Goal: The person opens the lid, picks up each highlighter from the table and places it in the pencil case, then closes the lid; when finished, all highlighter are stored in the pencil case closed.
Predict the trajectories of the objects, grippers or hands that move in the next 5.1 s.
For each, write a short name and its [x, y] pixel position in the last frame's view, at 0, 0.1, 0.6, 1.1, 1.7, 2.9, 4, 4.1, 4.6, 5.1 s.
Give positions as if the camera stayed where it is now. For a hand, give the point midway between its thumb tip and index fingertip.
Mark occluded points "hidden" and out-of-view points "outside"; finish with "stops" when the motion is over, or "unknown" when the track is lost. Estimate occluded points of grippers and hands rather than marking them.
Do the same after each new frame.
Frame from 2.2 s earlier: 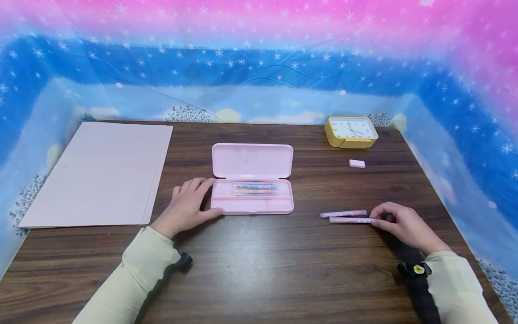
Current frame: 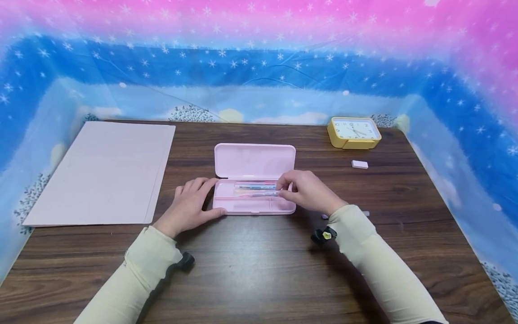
pink patterned highlighter: [258, 193] [253, 196] [244, 207] stops
pink patterned highlighter: [346, 214] [346, 214] [346, 214] [346, 214] hidden [346, 215] [343, 213] [342, 211] [325, 197] [292, 191]
right hand: [274, 192] [270, 193] [259, 201] [258, 203] [278, 196] [355, 204] [353, 210] [352, 208] [337, 196] [303, 190]

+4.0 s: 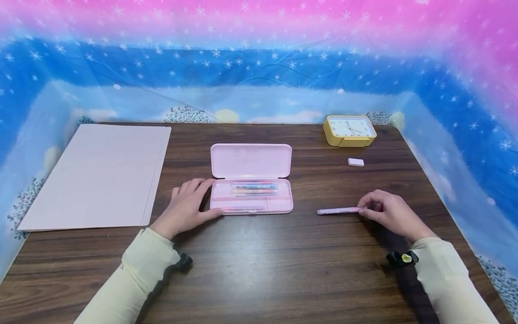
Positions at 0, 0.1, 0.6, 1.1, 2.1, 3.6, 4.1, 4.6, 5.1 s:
pink pencil case lid: [251, 160] [251, 160] [251, 160] [251, 160] [251, 160] [251, 160] [251, 161] [251, 162] [250, 171]
pink patterned highlighter: [340, 211] [339, 209] [322, 195] [288, 190] [244, 202] [241, 206] stops
right hand: [349, 208] [349, 206] [333, 194] [300, 189] [258, 197] [277, 159] [282, 149] [281, 150] [284, 166]

